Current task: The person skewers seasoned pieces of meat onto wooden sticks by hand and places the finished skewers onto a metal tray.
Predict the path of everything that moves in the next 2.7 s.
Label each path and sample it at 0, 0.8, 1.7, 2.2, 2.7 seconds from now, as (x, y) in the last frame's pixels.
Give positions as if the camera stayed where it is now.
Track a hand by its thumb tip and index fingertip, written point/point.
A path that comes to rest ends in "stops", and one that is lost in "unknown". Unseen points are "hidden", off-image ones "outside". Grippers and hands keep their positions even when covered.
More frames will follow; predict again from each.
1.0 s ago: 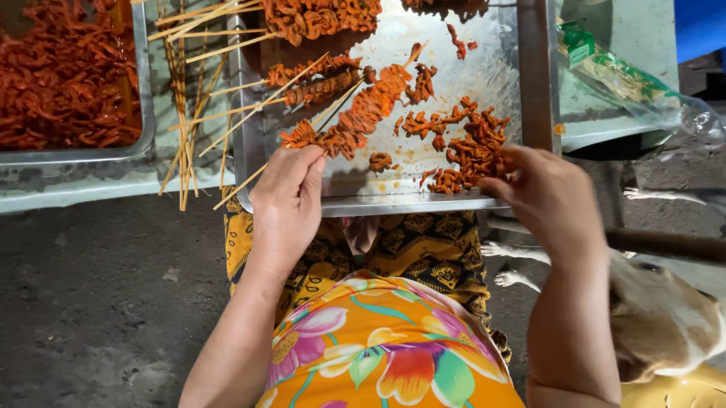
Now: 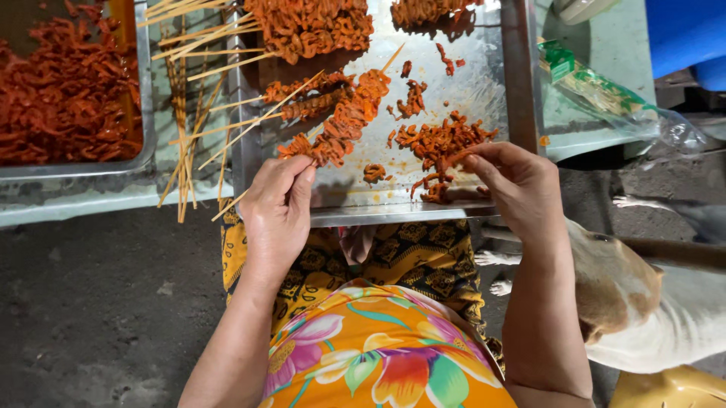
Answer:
wooden skewer loaded with orange meat: (345, 122) (340, 116) (351, 115) (362, 126) (371, 158)
bunch of loose seasoned meat pieces: (447, 150) (442, 149) (464, 146) (476, 146) (478, 170)
left hand: (311, 165)/(306, 158) (309, 168)/(303, 158) (316, 165)/(312, 158) (326, 171)/(323, 164) (336, 190)/(340, 185)
right hand: (474, 157)/(471, 151) (447, 164)/(448, 148) (427, 188)/(432, 175) (458, 182)/(462, 173) (479, 154)/(476, 125)

